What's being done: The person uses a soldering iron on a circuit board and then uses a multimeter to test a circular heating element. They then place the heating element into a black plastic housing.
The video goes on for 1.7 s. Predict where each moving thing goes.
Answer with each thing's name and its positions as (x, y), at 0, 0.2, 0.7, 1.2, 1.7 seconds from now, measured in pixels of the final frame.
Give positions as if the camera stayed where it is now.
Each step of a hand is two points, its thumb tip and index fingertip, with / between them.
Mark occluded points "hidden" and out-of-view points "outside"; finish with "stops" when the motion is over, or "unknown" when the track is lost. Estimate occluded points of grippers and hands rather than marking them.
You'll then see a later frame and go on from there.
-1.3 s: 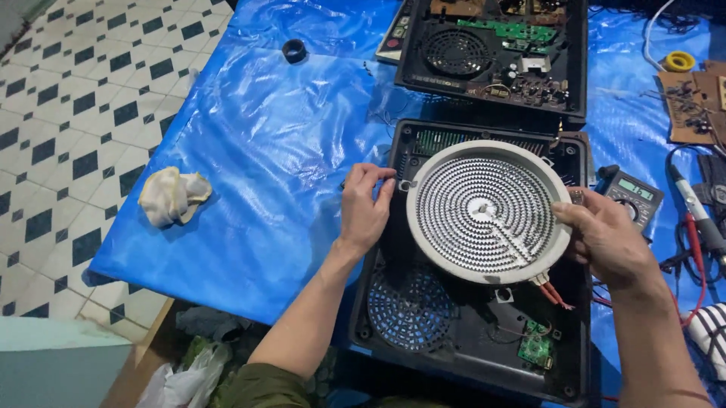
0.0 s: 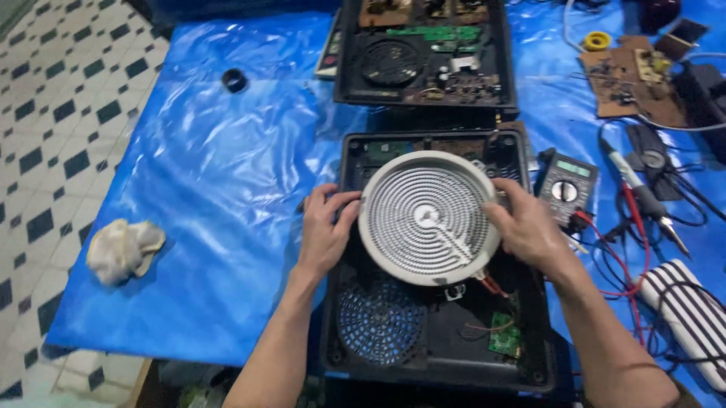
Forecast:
left hand: (358, 203)/(360, 196) (357, 203)/(359, 194) (357, 200)/(361, 190) (360, 198)/(361, 186) (380, 206)/(371, 190)
right hand: (487, 206)/(489, 186) (485, 205)/(484, 183) (478, 193)/(487, 182) (469, 192)/(480, 188) (476, 198)/(485, 183)

